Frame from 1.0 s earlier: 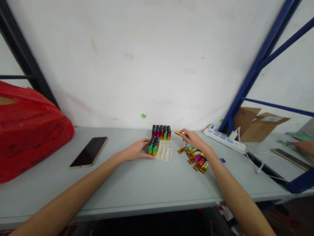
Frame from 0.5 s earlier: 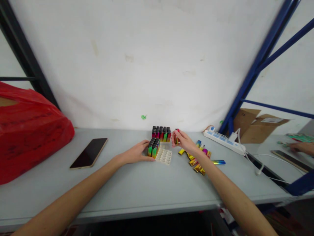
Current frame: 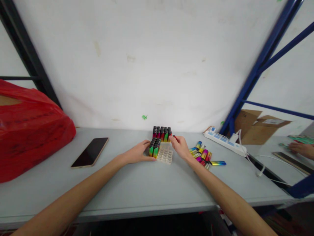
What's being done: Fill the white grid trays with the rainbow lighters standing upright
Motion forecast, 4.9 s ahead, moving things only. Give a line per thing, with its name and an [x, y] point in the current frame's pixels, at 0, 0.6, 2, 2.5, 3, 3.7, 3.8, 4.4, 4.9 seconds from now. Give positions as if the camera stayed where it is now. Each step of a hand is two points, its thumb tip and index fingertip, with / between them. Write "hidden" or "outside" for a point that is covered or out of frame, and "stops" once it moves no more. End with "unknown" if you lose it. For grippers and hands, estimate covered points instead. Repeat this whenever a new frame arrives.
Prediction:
red and gold lighter: [174, 139] [166, 144] [163, 145] [163, 145] [163, 145] [163, 145] [163, 145] [163, 145] hidden
silver and gold lighter: hidden hidden [179, 146] [177, 137] [171, 139] [171, 139] [171, 140] [172, 139] [163, 147]
right hand: [169, 135]/[174, 145] [163, 140]/[167, 146] [181, 149]/[181, 147] [175, 135]/[176, 139] [168, 137]/[170, 143] [166, 139]/[172, 144] [166, 139]/[173, 145] [169, 137]/[171, 142] [162, 147]/[165, 150]

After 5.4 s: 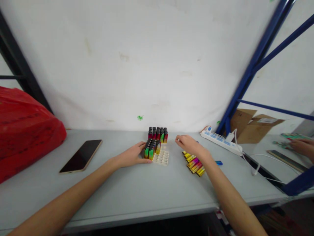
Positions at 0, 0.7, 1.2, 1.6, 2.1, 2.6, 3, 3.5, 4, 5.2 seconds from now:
blue and gold lighter: hidden [174, 140] [172, 137] [173, 137] [170, 138] [160, 149] stops
blue and gold lighter: [195, 145] [195, 145] [195, 145] [195, 145] [195, 145] [195, 145] [195, 145] [195, 145] hidden [172, 139]
right hand: [176, 141]/[175, 143] [174, 141]/[172, 140] [170, 133]/[169, 139] [167, 133]/[172, 143] [166, 134]/[167, 142] [159, 147]/[163, 152] [158, 151]/[161, 153] [155, 150]/[160, 150] [192, 140]/[196, 139] [165, 136]/[172, 145]

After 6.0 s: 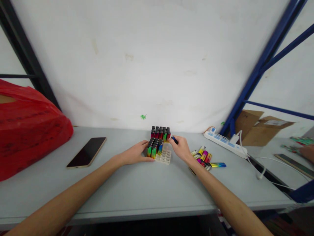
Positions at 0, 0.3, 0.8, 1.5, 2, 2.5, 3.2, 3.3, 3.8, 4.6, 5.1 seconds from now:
blue and gold lighter: [175, 140] [172, 140] [161, 150] [160, 151] [160, 151] [160, 151] [160, 151] [160, 151] hidden hidden hidden
silver and gold lighter: [202, 151] [202, 151] [202, 151] [198, 145] [196, 142] [172, 139] [168, 141] [168, 142] [159, 154] stops
blue and gold lighter: [218, 165] [218, 165] [218, 165] [218, 165] [218, 165] [218, 165] [218, 165] [218, 165] [218, 165] [218, 165] [211, 159]
right hand: [169, 138]/[173, 146] [167, 137]/[169, 143] [159, 147]/[166, 153] [192, 139]/[197, 140] [192, 139]/[194, 140] [167, 135]/[169, 141] unknown

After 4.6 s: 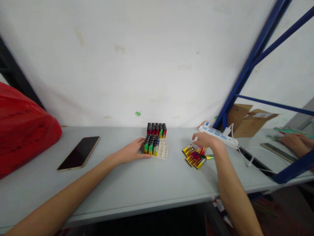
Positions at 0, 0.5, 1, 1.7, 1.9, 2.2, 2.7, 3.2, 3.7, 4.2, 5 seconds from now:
blue and gold lighter: [211, 157] [205, 152] [199, 148] [204, 150] [198, 139] [172, 132] [171, 135] [170, 137] [164, 140] stops
silver and gold lighter: [187, 148] [187, 148] [175, 140] stops
silver and gold lighter: [189, 151] [189, 151] [176, 143] stops
purple and gold lighter: [192, 157] [192, 157] [177, 147] stops
red and gold lighter: [195, 161] [195, 161] [180, 151] stops
silver and gold lighter: [200, 163] [200, 163] [186, 156] stops
right hand: [194, 142]/[192, 140] [193, 166]/[192, 146] [180, 152]/[180, 141] [197, 143]/[198, 137] [190, 135]/[191, 132] [168, 124]/[168, 127] unknown

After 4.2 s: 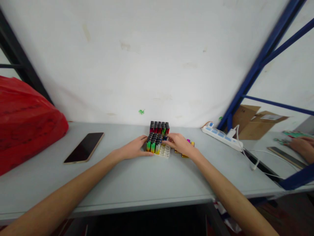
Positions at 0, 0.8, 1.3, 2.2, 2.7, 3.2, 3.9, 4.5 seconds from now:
purple and gold lighter: [188, 142] [187, 144] [186, 133] [175, 136] [172, 134] [165, 142] stops
red and gold lighter: [192, 145] [192, 145] [192, 145] [192, 145] [192, 145] [192, 145] [192, 145] [185, 130]
right hand: [163, 139]/[167, 141] [185, 140]/[187, 137] [183, 130]/[183, 132] [172, 130]/[178, 138] [170, 131]/[169, 135] [165, 140]/[167, 142] [191, 134]/[196, 135] [182, 130]/[181, 134]

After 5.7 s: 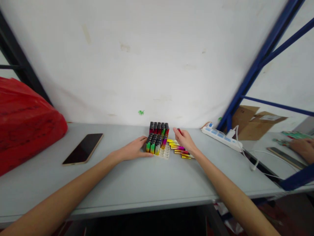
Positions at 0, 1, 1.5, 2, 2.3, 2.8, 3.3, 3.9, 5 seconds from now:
red and gold lighter: [180, 132] [171, 142] [164, 144] [163, 146] [163, 146] [163, 146] [163, 146] [163, 146] hidden
silver and gold lighter: [173, 141] [173, 141] [173, 141] [173, 141] [175, 141] [178, 132] [176, 133] [173, 134] [163, 148]
right hand: [174, 128]/[178, 139] [166, 139]/[171, 145] [161, 146]/[166, 149] [174, 138]/[172, 137] [176, 142]/[174, 142] [179, 128]/[177, 128] [171, 130]/[176, 139] [169, 133]/[173, 139] [172, 136]/[176, 145]

